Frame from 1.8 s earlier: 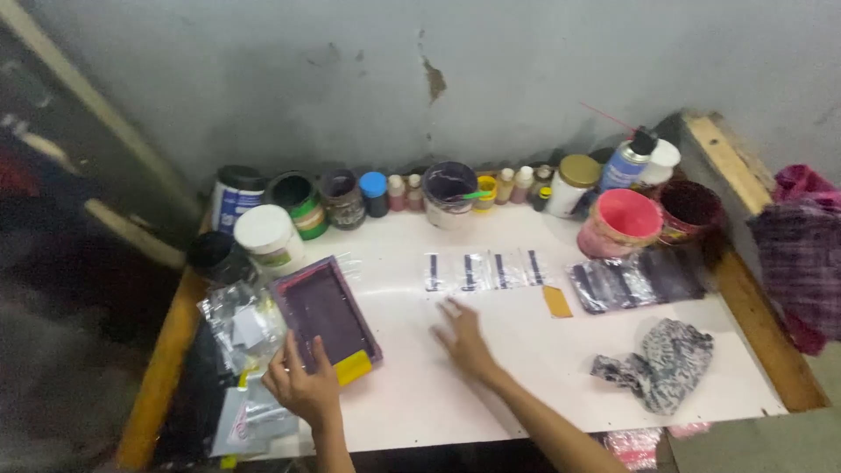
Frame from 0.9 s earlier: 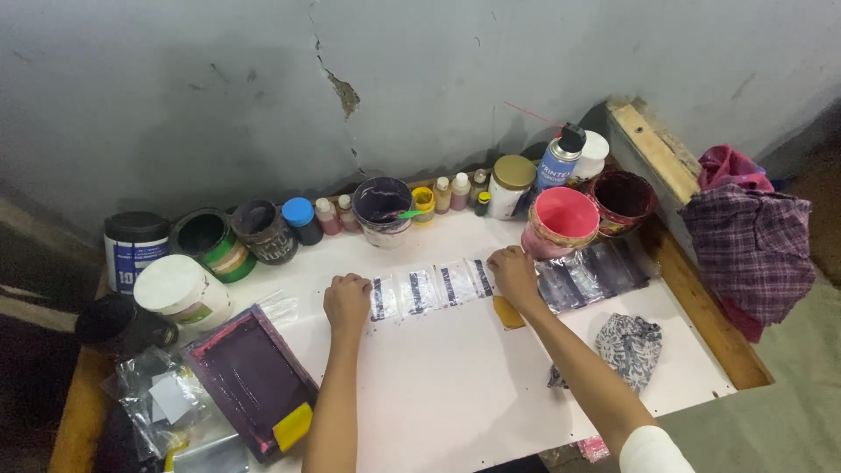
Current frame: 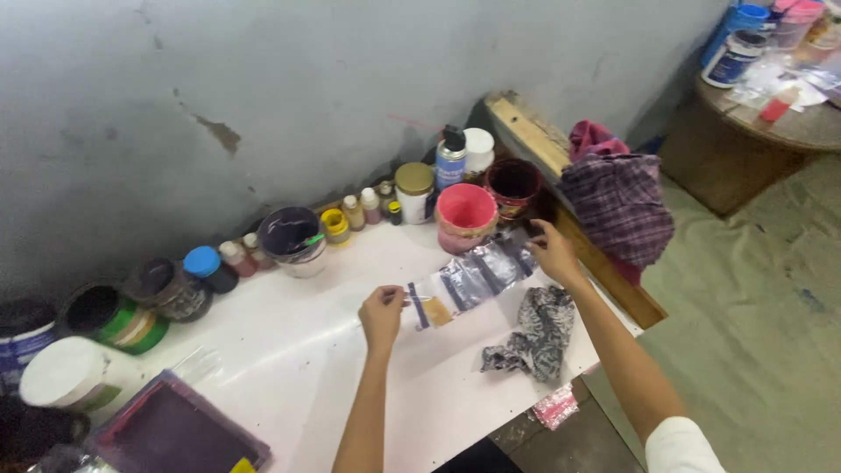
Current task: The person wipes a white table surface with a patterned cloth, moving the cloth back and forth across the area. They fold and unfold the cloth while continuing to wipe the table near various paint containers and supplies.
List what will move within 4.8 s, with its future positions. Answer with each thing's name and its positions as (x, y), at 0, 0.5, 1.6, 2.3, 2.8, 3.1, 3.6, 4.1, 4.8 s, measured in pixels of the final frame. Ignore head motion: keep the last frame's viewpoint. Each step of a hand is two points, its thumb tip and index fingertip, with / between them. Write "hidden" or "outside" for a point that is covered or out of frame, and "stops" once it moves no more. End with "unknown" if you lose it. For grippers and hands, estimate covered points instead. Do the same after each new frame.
black-and-white patterned cloth: (537, 336) (537, 336) (537, 336) (537, 336) (537, 336) (537, 336) (532, 348) (400, 338) (384, 323)
clear plastic strip with dark printed stripes: (472, 280) (496, 258) (494, 262) stops
left hand: (403, 291)/(402, 289) (435, 275)/(434, 274) (473, 275)/(468, 278) (478, 281)/(469, 282) (469, 283)/(465, 283) (467, 281)/(463, 282) (503, 376)/(502, 374) (367, 399)/(361, 385) (323, 401)/(322, 389)
right hand: (529, 246)/(532, 218) (548, 212)/(550, 197) (515, 242)/(509, 240) (500, 272)/(492, 260) (542, 244)/(531, 233) (548, 241)/(538, 228) (511, 336)/(527, 313) (394, 325)/(397, 301) (386, 307)/(384, 291)

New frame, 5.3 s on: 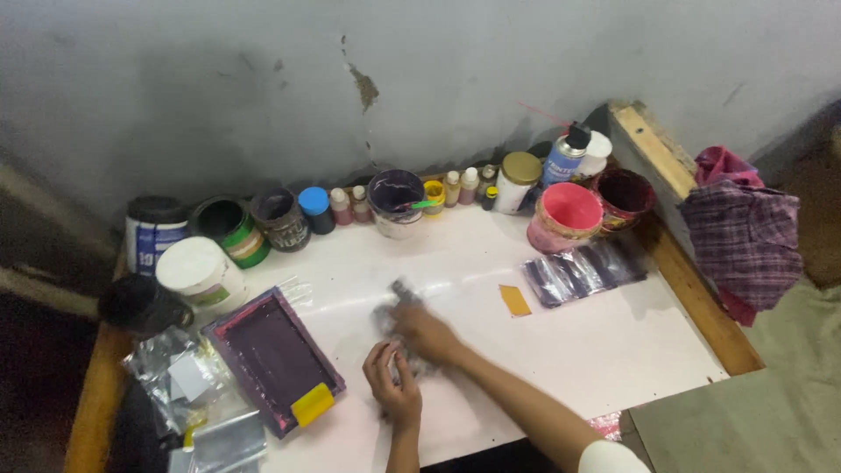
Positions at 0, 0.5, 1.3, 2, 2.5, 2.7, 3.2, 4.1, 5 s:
black-and-white patterned cloth: (405, 328) (410, 338) (399, 339) (457, 260) (383, 298) (440, 256) (402, 287) (458, 275) (398, 304)
right hand: (397, 336)/(394, 337) (394, 369)/(386, 356) (395, 368)/(385, 346) (461, 251)/(460, 238) (374, 297)/(369, 291) (438, 247)/(438, 239) (390, 286)/(389, 277) (448, 269)/(452, 250) (383, 326)/(381, 314)

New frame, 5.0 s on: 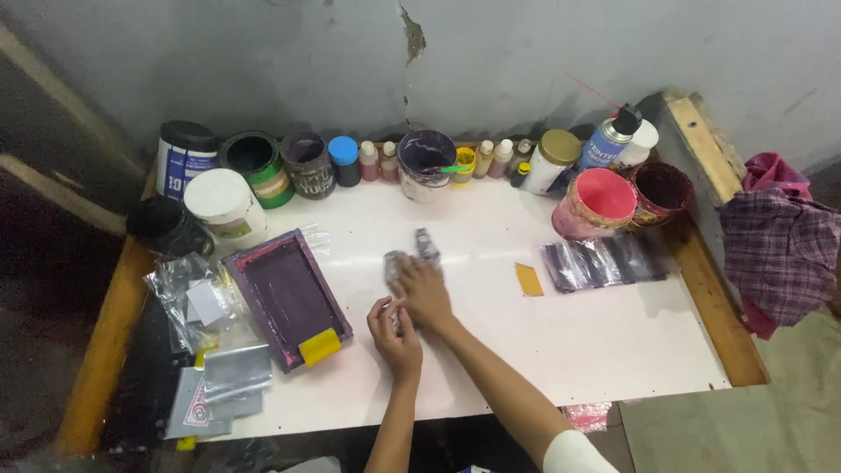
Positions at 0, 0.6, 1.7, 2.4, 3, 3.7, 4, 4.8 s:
black-and-white patterned cloth: (411, 267) (479, 260) (365, 280) (377, 292) (468, 296) (447, 357) (444, 356) (481, 349)
left hand: (401, 311)/(404, 303) (396, 308)/(398, 301) (398, 316)/(400, 304) (404, 315)/(405, 303) (411, 315)/(413, 306) (450, 313)/(446, 327) (429, 313)/(428, 318) (441, 342)/(439, 325)
right hand: (393, 285)/(393, 274) (467, 250)/(474, 239) (362, 307)/(351, 298) (381, 322)/(362, 310) (448, 299)/(458, 279) (459, 300)/(451, 317) (451, 317)/(453, 308) (508, 293)/(502, 303)

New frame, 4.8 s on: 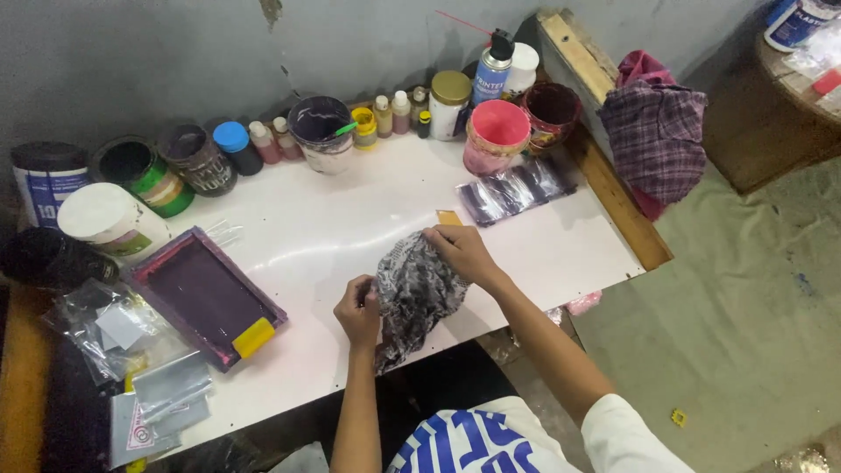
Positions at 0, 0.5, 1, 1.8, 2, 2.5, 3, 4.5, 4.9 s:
black-and-white patterned cloth: (417, 292) (406, 289) (395, 290) (397, 296) (397, 291) (416, 307) (407, 293) (382, 224) (403, 265)
left hand: (374, 294)/(375, 281) (345, 287)/(340, 276) (349, 290)/(348, 282) (325, 287)/(320, 285) (334, 284)/(331, 284) (333, 284)/(331, 284) (329, 289)/(330, 284) (349, 278)/(344, 266) (364, 277)/(361, 268)
right hand: (430, 233)/(428, 245) (426, 246)/(418, 239) (398, 265)/(407, 245) (405, 253)/(401, 258) (418, 229)/(415, 225) (462, 245)/(452, 268) (389, 287)/(395, 251) (381, 197)/(386, 179) (391, 249)/(406, 225)

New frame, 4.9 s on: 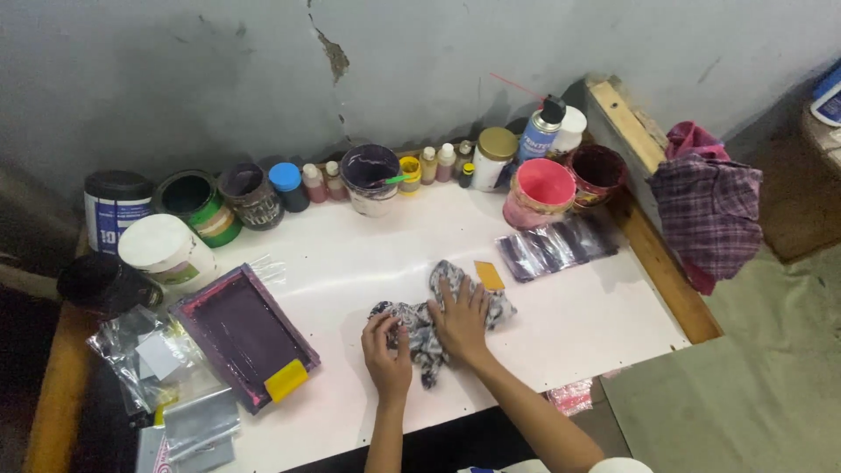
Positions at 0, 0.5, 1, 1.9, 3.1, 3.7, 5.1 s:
black-and-white patterned cloth: (440, 318) (443, 333) (422, 270) (439, 274) (432, 264) (430, 264) (477, 341)
left hand: (402, 329)/(399, 318) (421, 329)/(415, 320) (418, 329)/(412, 319) (419, 328)/(414, 318) (416, 328)/(412, 317) (415, 328)/(409, 317) (426, 337)/(423, 330)
right hand: (429, 300)/(444, 275) (456, 328)/(457, 302) (437, 249)/(441, 229) (462, 282)/(475, 264) (454, 247)/(475, 231) (450, 260)/(471, 233) (482, 327)/(505, 299)

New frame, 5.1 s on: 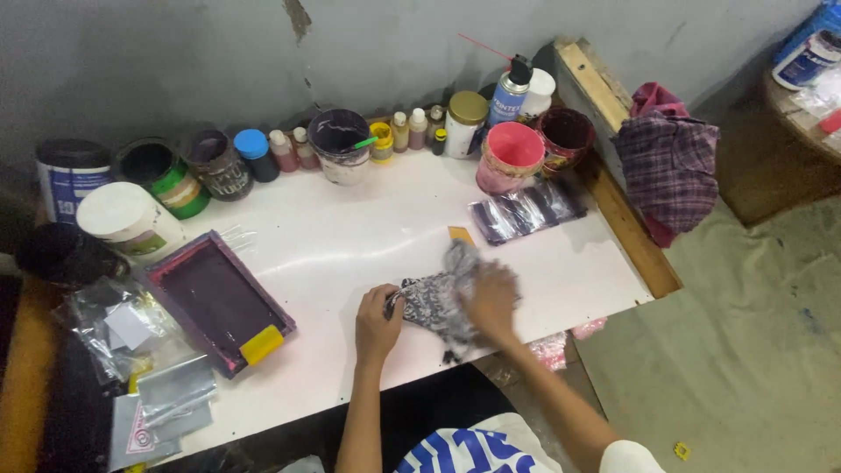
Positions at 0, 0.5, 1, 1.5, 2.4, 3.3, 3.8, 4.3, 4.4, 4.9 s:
black-and-white patterned cloth: (452, 301) (423, 333) (397, 296) (331, 272) (350, 301) (299, 212) (410, 241) (404, 308) (415, 306) (370, 312)
left hand: (401, 298)/(399, 292) (362, 290)/(362, 286) (353, 297)/(356, 288) (368, 299)/(372, 289) (368, 300)/(372, 289) (362, 291)/(343, 276) (367, 291)/(363, 286) (369, 292)/(356, 279) (367, 293)/(351, 276) (318, 306)/(365, 277)
right hand: (458, 289)/(479, 262) (438, 323)/(431, 308) (378, 340)/(369, 315) (327, 296)/(319, 279) (369, 326)/(364, 317) (297, 223)/(288, 209) (411, 251)/(406, 237) (399, 332)/(387, 316) (423, 321)/(416, 312) (359, 316)/(355, 306)

